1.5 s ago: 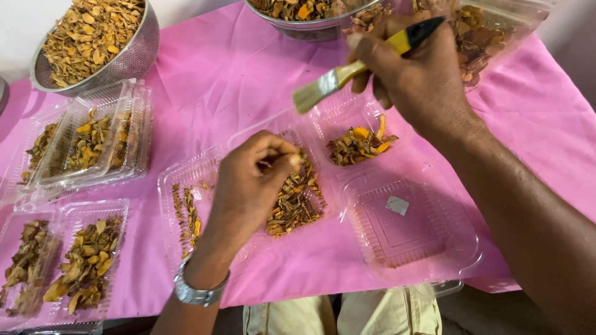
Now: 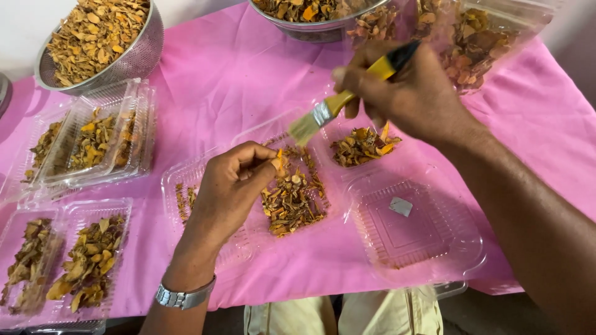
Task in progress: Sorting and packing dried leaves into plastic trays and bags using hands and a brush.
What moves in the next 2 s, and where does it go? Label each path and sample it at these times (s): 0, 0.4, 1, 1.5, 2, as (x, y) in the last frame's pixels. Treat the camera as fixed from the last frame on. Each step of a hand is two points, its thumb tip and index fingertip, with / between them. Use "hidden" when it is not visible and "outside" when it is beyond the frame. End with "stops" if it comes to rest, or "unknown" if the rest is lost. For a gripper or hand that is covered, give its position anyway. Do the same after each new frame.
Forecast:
paintbrush with yellow and black handle: (350, 94) (375, 64) (383, 51) (360, 85) (335, 108)
small orange dried leaf piece: (280, 160) (308, 150) hidden hidden hidden
small yellowish dried leaf piece: hidden hidden hidden (285, 186) (276, 167)
left hand: (278, 166)/(284, 165) (308, 157)/(310, 154) (304, 209)/(306, 190) (285, 190)/(287, 181) (271, 172)/(271, 162)
right hand: (334, 81)/(341, 98) (363, 42)/(366, 64) (377, 22)/(384, 53) (344, 61)/(353, 85) (326, 101)/(328, 111)

